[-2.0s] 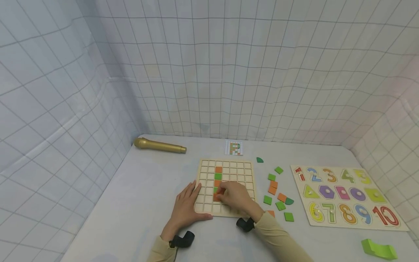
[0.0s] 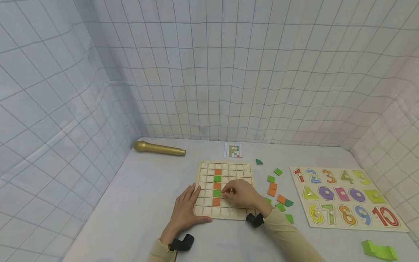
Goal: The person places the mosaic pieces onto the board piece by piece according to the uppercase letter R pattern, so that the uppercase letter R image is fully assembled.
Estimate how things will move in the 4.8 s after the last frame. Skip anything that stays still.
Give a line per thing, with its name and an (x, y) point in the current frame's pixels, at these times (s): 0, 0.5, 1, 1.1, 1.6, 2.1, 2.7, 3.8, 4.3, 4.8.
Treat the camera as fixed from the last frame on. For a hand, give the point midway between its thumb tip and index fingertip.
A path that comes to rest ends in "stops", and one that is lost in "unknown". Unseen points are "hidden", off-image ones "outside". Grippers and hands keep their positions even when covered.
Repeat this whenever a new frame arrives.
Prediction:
light green square tile: (278, 172) (278, 172) (278, 172) (278, 172) (278, 172) (278, 172) (278, 171) (256, 171) (230, 188) (217, 203)
right hand: (216, 194) (241, 166) (264, 157) (267, 158) (271, 165) (272, 169) (271, 171) (249, 172) (224, 188) (209, 204)

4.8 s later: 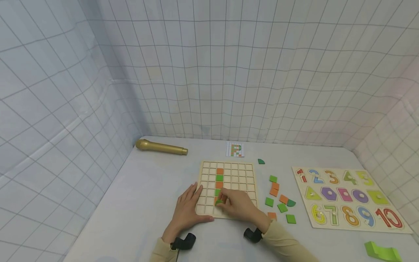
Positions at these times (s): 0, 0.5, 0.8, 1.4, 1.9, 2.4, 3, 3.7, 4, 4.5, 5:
right hand: (211, 203) (211, 209) (211, 209) (214, 210) (225, 194) (250, 173) (263, 170) (264, 176) (264, 178) (263, 178) (259, 175)

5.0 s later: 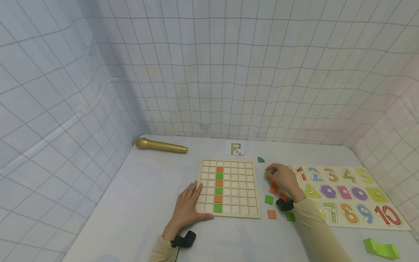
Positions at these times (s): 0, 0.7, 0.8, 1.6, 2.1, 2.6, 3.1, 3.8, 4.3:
light green square tile: (268, 172) (238, 168) (235, 168) (226, 170) stops
right hand: (258, 173) (232, 168) (229, 168) (220, 168) (221, 169) (221, 169) (221, 169) (240, 164) (257, 165)

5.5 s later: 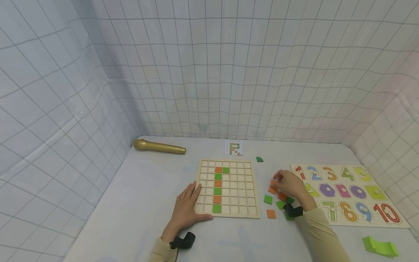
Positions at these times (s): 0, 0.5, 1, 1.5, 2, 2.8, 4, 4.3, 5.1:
orange square tile: (274, 183) (274, 182) (275, 179) (256, 170) (239, 168) (233, 170) stops
right hand: (265, 182) (266, 183) (264, 182) (248, 171) (232, 169) (225, 170) (226, 170) (226, 170) (231, 160)

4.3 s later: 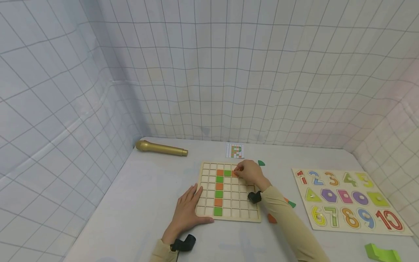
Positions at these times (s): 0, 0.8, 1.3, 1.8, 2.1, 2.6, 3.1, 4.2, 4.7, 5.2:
dark green quarter-circle tile: (261, 163) (261, 163) (261, 163) (261, 163) (261, 163) (261, 162) (262, 161) (247, 170) (242, 173) (242, 175)
right hand: (227, 173) (233, 163) (247, 154) (252, 157) (253, 159) (253, 162) (254, 163) (239, 172) (236, 174) (235, 173)

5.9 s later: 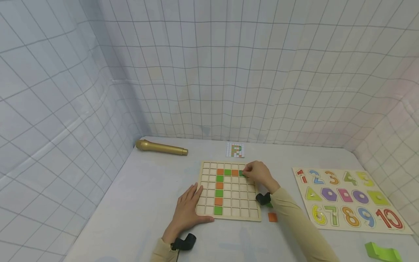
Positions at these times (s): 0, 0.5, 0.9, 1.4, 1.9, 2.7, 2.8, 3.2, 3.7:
right hand: (237, 174) (237, 173) (239, 169) (248, 173) (255, 185) (259, 199) (259, 200) (260, 203) (261, 204)

